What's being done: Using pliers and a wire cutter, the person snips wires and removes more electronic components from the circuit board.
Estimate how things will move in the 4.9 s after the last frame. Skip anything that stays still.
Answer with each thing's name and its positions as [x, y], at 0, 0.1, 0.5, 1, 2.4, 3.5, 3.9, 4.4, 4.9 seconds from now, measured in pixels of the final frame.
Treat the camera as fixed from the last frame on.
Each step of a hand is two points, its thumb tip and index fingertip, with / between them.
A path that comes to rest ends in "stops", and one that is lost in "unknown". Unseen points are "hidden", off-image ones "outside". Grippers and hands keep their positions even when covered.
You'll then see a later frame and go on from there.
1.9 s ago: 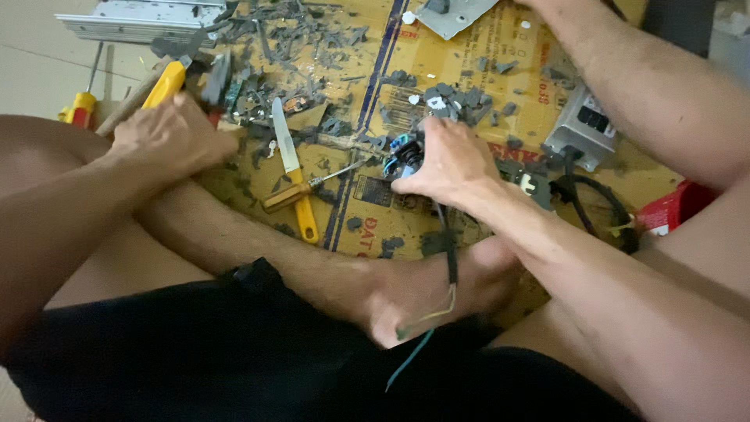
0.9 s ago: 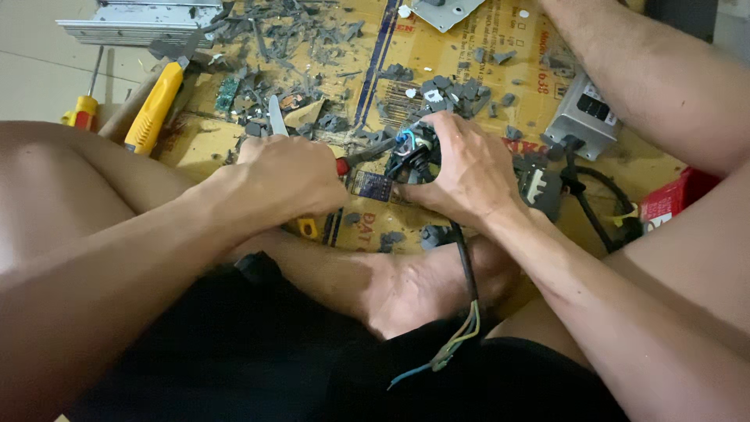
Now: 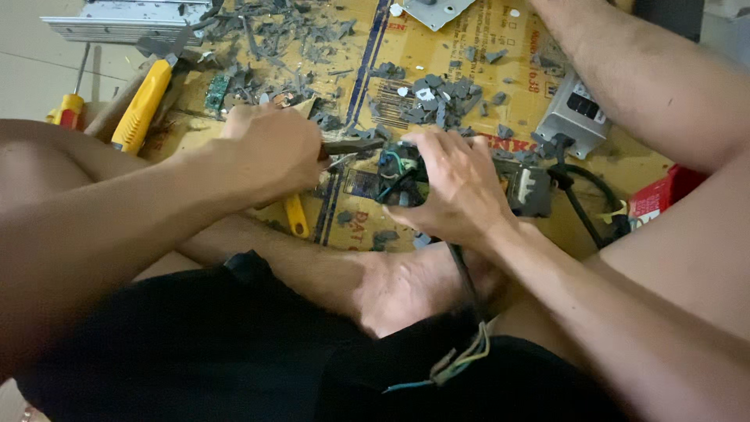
red and black handled pliers: [321, 150] [319, 150] [327, 171] [307, 165] [306, 170] [319, 194] [315, 203] [312, 183] [344, 179]
left hand: [320, 167]/[294, 166] [309, 170]/[288, 171] [305, 180]/[285, 177] [324, 185]/[312, 184] [302, 179]/[291, 169] [350, 207]/[330, 217] [341, 226]/[325, 233] [331, 194]/[315, 195] [319, 174]/[314, 187]
right hand: [384, 214]/[404, 142] [376, 215]/[402, 145] [394, 192]/[411, 153] [395, 205]/[412, 160] [380, 218]/[405, 150] [381, 209]/[406, 151] [383, 209]/[405, 152] [375, 215]/[405, 152] [382, 212]/[405, 155]

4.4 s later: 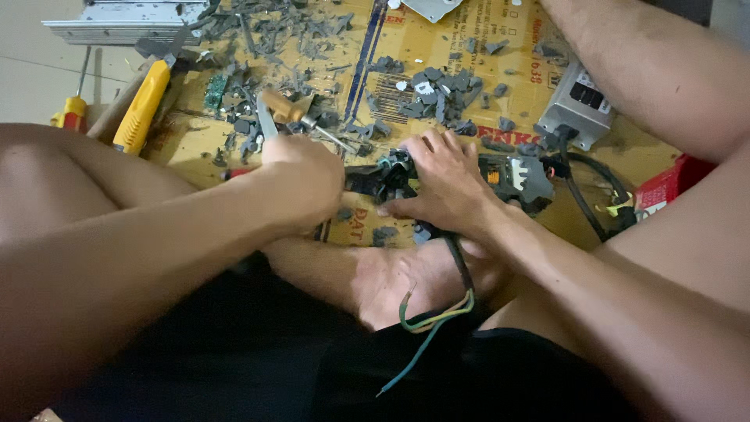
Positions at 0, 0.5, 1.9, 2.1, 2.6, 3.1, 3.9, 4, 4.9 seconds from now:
red and black handled pliers: [311, 182] [342, 178] [314, 204] [310, 213] [312, 177] [338, 177] [319, 203] [322, 206] [336, 165]
left hand: [329, 193]/[314, 194] [317, 173]/[313, 186] [342, 221]/[332, 232] [338, 212]/[323, 220] [300, 209]/[293, 183] [315, 192]/[309, 185] [346, 221]/[338, 220] [354, 216]/[340, 220] [315, 190]/[302, 196]

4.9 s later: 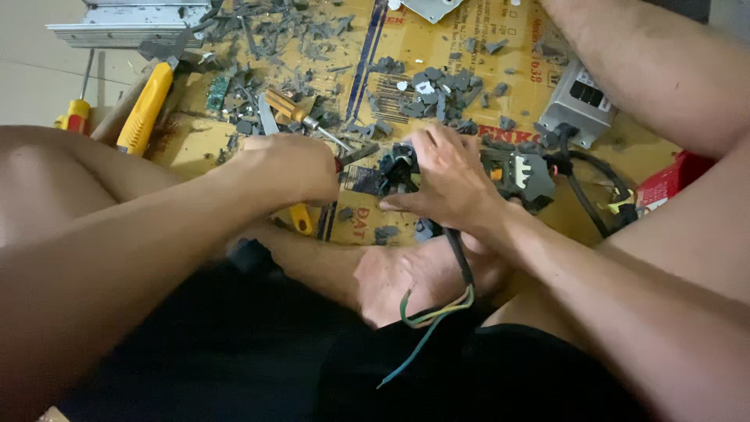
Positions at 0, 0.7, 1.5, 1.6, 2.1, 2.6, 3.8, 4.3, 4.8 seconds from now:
red and black handled pliers: [337, 165] [326, 165] [335, 165] [338, 167] [319, 177] [319, 201] [320, 191] [331, 212] [310, 148]
left hand: [317, 189]/[303, 196] [320, 173]/[302, 176] [314, 190]/[305, 191] [315, 194]/[306, 193] [313, 194]/[306, 182] [343, 210]/[333, 216] [350, 220]/[329, 217] [371, 224]/[353, 227] [310, 170]/[323, 132]
right hand: [381, 203]/[408, 146] [383, 189]/[384, 158] [373, 198]/[405, 144] [375, 197]/[404, 145] [379, 196]/[410, 146] [365, 196]/[406, 143] [371, 195]/[411, 144] [369, 200]/[404, 144] [374, 201]/[405, 142]

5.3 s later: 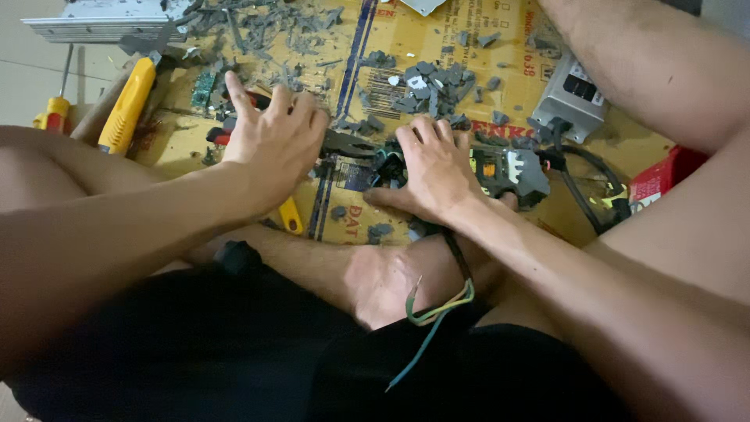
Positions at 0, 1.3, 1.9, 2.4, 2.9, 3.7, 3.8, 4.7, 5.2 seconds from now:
red and black handled pliers: [299, 137] [327, 170] [305, 162] [308, 166] [323, 175] [299, 156] [297, 155] [312, 186] [323, 207]
left hand: [300, 159]/[315, 114] [313, 172]/[304, 174] [283, 191]/[276, 193] [284, 203]/[279, 196] [316, 206]/[302, 214] [311, 154]/[299, 159] [310, 155]/[301, 155] [339, 190]/[323, 206] [361, 186]/[355, 204]
right hand: [363, 196]/[402, 145] [354, 190]/[392, 140] [354, 195]/[370, 156] [349, 188]/[372, 154] [365, 188]/[402, 141] [367, 199]/[404, 141] [366, 201]/[404, 142] [364, 186]/[405, 139] [376, 188]/[406, 140]

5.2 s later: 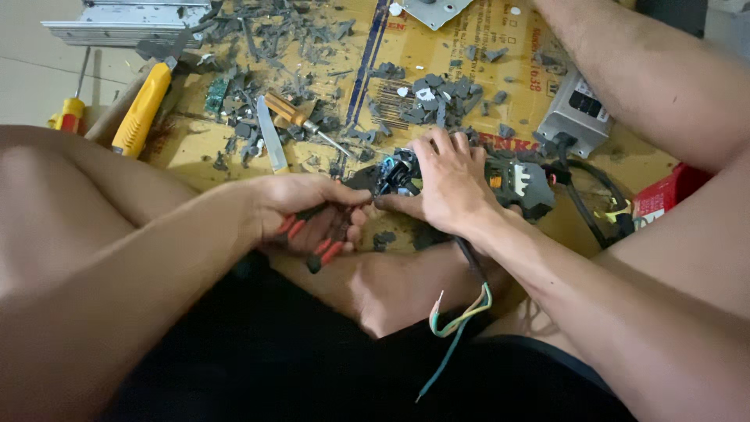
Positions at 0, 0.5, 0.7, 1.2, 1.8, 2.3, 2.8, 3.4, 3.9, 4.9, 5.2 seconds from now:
red and black handled pliers: [334, 217] [318, 201] [334, 202] [350, 196] [356, 186] [364, 195] [329, 180] [296, 177] [284, 144] [254, 129] [264, 122]
small dark electronic component: hidden hidden hidden hidden [441, 154] [444, 158] [484, 132] hidden hidden hidden hidden
left hand: [372, 198]/[366, 215] [349, 210]/[322, 208] [358, 203]/[338, 203] [387, 182]/[381, 203] [367, 205]/[346, 211] [376, 206]/[362, 222] [358, 177]/[350, 194] [317, 160]/[317, 178] [317, 166]/[297, 170] [288, 171]/[280, 152] [271, 142]/[253, 117]
right hand: [386, 200]/[417, 153] [370, 197]/[420, 145] [374, 195]/[421, 144] [381, 194]/[424, 144] [420, 151]/[421, 144] [422, 151]/[426, 157] [459, 124]/[460, 132] [723, 185]/[716, 184] [379, 182]/[405, 144] [381, 211]/[409, 154] [380, 210]/[409, 153]

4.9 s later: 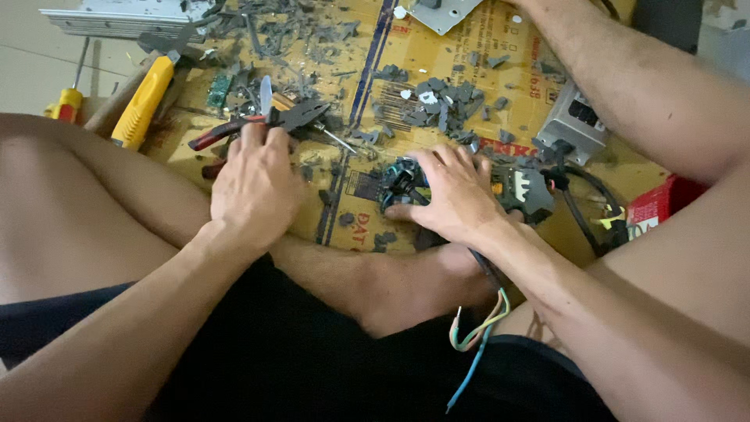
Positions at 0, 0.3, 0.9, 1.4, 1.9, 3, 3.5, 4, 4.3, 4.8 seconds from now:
red and black handled pliers: [260, 127] [268, 120] [215, 116] stops
small screwdriver with amber handle: [316, 125] [316, 125] [335, 135] [368, 188] [372, 186] hidden hidden hidden hidden [373, 195]
left hand: [290, 170]/[282, 150] [273, 140]/[255, 115] [306, 140]/[312, 126] [356, 179]/[356, 204] [350, 189]/[362, 192] [382, 171]/[379, 177] [419, 194]/[414, 180] [422, 223]/[411, 213] [423, 222]/[425, 232] [365, 202]/[372, 200]
right hand: [383, 212]/[411, 156] [382, 211]/[411, 155] [390, 215]/[413, 159] [388, 211]/[409, 158] [388, 207]/[411, 158] [382, 210]/[411, 160] [421, 195]/[419, 156] [404, 187]/[411, 160] [391, 198]/[393, 153] [390, 198]/[395, 165]

